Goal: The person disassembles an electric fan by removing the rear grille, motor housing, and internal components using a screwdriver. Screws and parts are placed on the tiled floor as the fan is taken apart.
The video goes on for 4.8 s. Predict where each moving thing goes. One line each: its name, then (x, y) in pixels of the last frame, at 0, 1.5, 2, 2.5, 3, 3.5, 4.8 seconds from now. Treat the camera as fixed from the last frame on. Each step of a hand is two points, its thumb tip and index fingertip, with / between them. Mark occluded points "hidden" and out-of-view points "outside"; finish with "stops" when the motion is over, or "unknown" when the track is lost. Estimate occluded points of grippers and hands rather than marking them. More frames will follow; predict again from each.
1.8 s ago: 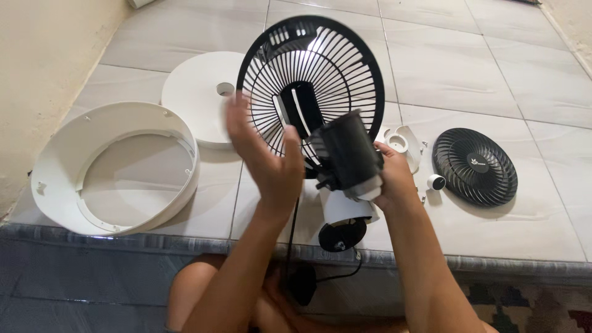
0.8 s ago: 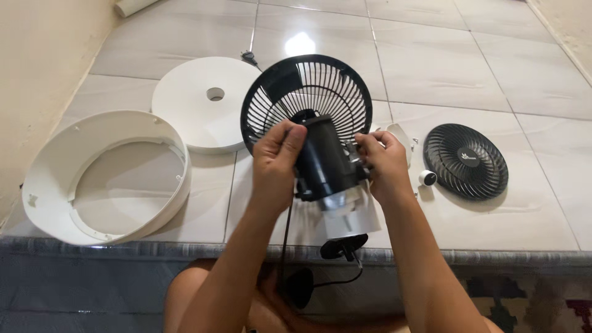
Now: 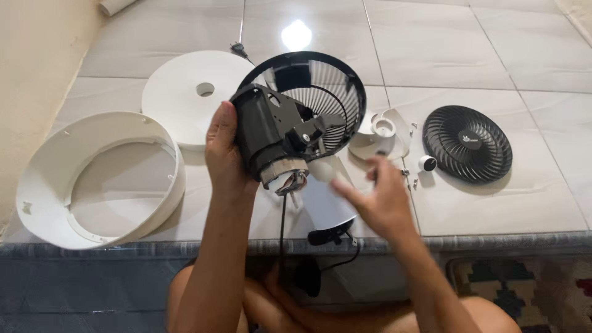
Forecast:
black fan motor assembly: (270, 139) (264, 156) (264, 152) (263, 154) (261, 178) (275, 213) (313, 191)
white cylindrical fan housing: (327, 199) (327, 199) (327, 199) (358, 190) (356, 193) (372, 186) (388, 174)
black-handled screwdriver: hidden (416, 161) (444, 185) (451, 198) stops
black plastic bracket arm: (314, 130) (307, 158) (307, 152) (308, 150) (311, 183) (312, 224) (354, 197)
left hand: (221, 107)/(244, 105) (219, 123)/(244, 124) (221, 121)/(244, 120) (217, 123)/(245, 120) (215, 136)/(238, 148) (259, 182)/(257, 190) (283, 144)/(301, 156)
right hand: (333, 187)/(369, 162) (428, 188)/(416, 176) (439, 198)/(445, 175) (343, 218)/(366, 174) (378, 211)/(380, 170) (374, 212)/(387, 167) (361, 203)/(397, 162)

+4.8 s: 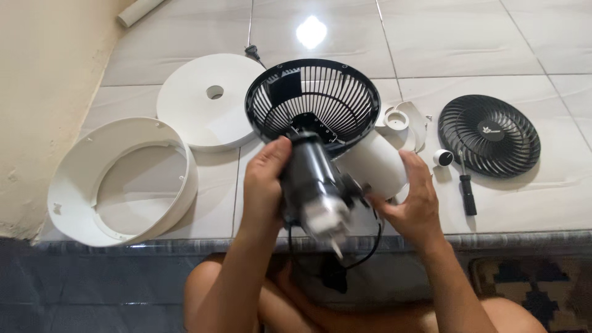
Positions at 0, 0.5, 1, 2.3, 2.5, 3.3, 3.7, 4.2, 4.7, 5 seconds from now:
black fan motor assembly: (313, 185) (264, 159) (277, 154) (320, 143) (308, 135) (285, 125) (301, 133) stops
white cylindrical fan housing: (377, 165) (371, 173) (330, 201) stops
black-handled screwdriver: (467, 188) (467, 188) (467, 188) hidden hidden (471, 183) (386, 194) (370, 189) (375, 178) (379, 172)
black plastic bracket arm: (353, 190) (300, 196) (311, 198) (373, 160) (368, 145) (340, 127) (358, 134) (355, 136) (349, 137) (349, 135)
left hand: (281, 140)/(299, 150) (241, 142)/(254, 137) (246, 139)/(260, 137) (328, 184)/(306, 136) (323, 168)/(306, 139) (310, 153)/(286, 128) (322, 160)/(294, 136) (320, 163)/(292, 139) (320, 160)/(282, 128) (321, 161)/(284, 134)
right hand: (366, 196)/(402, 152) (366, 200)/(396, 151) (371, 222)/(398, 159) (363, 173)/(363, 175) (402, 145)/(405, 129) (467, 189)/(475, 186) (400, 210)/(400, 183) (384, 206)/(384, 182) (385, 205)/(386, 164) (400, 180)/(400, 188)

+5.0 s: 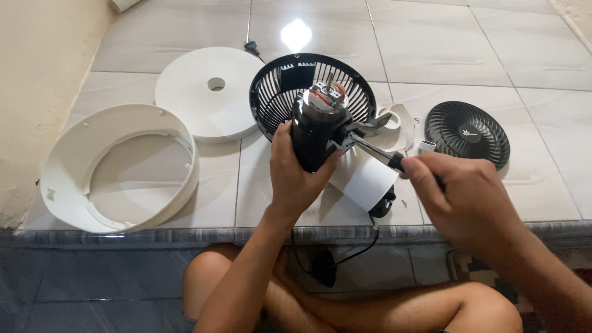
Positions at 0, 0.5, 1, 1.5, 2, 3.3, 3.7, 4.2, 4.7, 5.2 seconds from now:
black fan motor assembly: (318, 127) (311, 128) (307, 127) (308, 126) (305, 125) (308, 128) (307, 128) (294, 120) (299, 124) (295, 120)
black-handled screwdriver: (396, 162) (392, 163) (386, 158) (391, 157) (392, 153) (373, 140) (374, 132) (455, 155) (424, 163) (444, 169)
black plastic bracket arm: (367, 128) (363, 124) (355, 122) (353, 120) (350, 117) (349, 120) (347, 121) (342, 112) (350, 118) (351, 136)
left hand: (339, 151)/(305, 124) (336, 151)/(298, 120) (332, 150)/(290, 121) (332, 148)/(288, 121) (330, 147)/(286, 122) (334, 149)/(288, 124) (333, 149)/(287, 126) (323, 141)/(278, 118) (328, 146)/(291, 119) (308, 149)/(277, 112)
right hand: (413, 171)/(410, 179) (388, 176)/(399, 155) (397, 177)/(397, 144) (383, 176)/(398, 151) (380, 174)/(400, 163) (354, 143)/(357, 153) (348, 134)/(342, 139) (433, 149)/(432, 148) (414, 165)/(417, 162) (430, 167)/(435, 162)

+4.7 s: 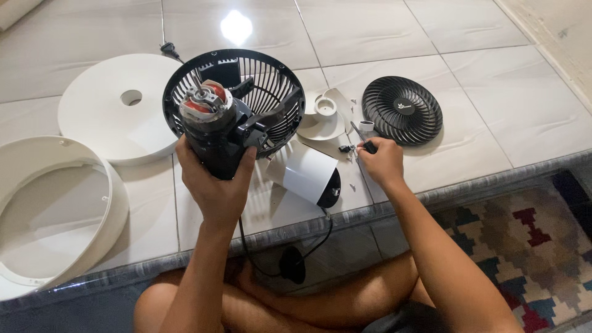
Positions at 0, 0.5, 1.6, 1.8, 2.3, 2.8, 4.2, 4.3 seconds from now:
black fan motor assembly: (215, 131) (211, 127) (215, 134) (215, 132) (206, 128) (171, 129) (149, 122) (156, 123)
black-handled screwdriver: (367, 144) (385, 148) (293, 177) (338, 157) (383, 147) (377, 167) hidden hidden
black plastic bracket arm: (273, 116) (278, 134) (262, 165) (309, 179) (361, 173) (367, 162) (361, 167) (361, 167)
left hand: (254, 150)/(204, 128) (232, 157)/(190, 122) (227, 162)/(194, 124) (226, 162)/(193, 125) (217, 154)/(186, 119) (183, 151)/(156, 121) (146, 142)/(142, 119) (149, 143)/(148, 121)
right hand: (359, 147)/(361, 144) (371, 148)/(376, 141) (264, 172)/(269, 138) (313, 167)/(301, 149) (372, 155)/(354, 145) (362, 170)/(366, 156) (274, 127)/(278, 127) (278, 131)/(282, 131)

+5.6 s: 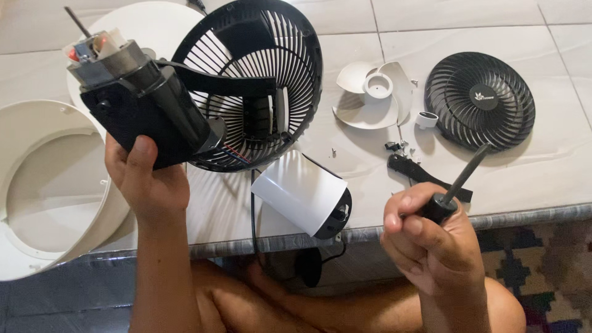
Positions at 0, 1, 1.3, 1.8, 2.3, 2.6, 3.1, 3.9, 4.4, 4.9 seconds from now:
black fan motor assembly: (143, 106) (161, 135) (156, 126) (173, 134) hidden hidden hidden (154, 77) (144, 82) (133, 83)
black-handled screwdriver: (444, 202) (517, 262) (439, 268) (436, 298) outside (427, 331) (364, 291) stops
left hand: (146, 136)/(147, 109) (139, 156)/(153, 145) (132, 154)/(147, 154) (145, 138)/(150, 130) (140, 99)/(133, 98) (140, 102)/(140, 96) (140, 88)/(153, 75) (122, 75)/(154, 66) (121, 96)/(134, 69) (122, 115)/(135, 78)
right hand: (416, 223)/(410, 205) (521, 260)/(509, 246) (436, 277)/(437, 271) (424, 301)/(426, 293) outside outside (370, 304)/(365, 289) (375, 292)/(361, 284) (375, 287)/(375, 284) (372, 287)/(371, 281)

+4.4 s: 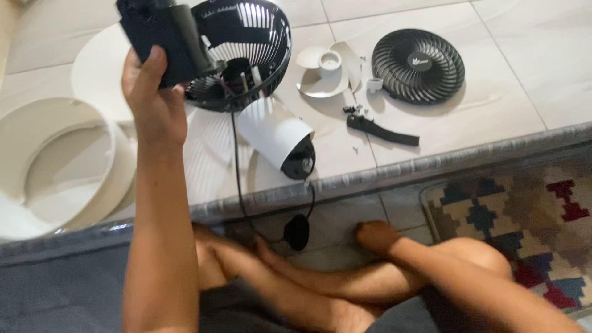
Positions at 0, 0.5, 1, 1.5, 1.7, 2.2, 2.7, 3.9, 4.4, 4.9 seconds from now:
black fan motor assembly: (166, 42) (157, 47) (156, 53) (158, 65) (161, 79) (161, 116) hidden (180, 82) (191, 58) (189, 57)
black-handled screwdriver: (352, 240) (353, 242) (352, 241) (390, 170) (363, 134) (371, 129) (381, 124) (409, 165) (415, 157) (416, 152)
left hand: (154, 49)/(159, 35) (153, 66)/(156, 46) (154, 79)/(153, 53) (156, 92)/(150, 69) (157, 96)/(148, 73) (161, 134)/(146, 115) (164, 153)/(143, 135) (187, 117)/(159, 96) (191, 79)/(178, 55) (183, 71)/(191, 62)
right hand: (363, 238)/(363, 236) (360, 238)/(359, 235) (358, 234)/(358, 231) (372, 172)/(371, 167) (348, 134)/(351, 130) (355, 126)/(355, 119) (374, 124)/(376, 113) (405, 159)/(403, 147) (403, 156)/(411, 141) (402, 154)/(409, 143)

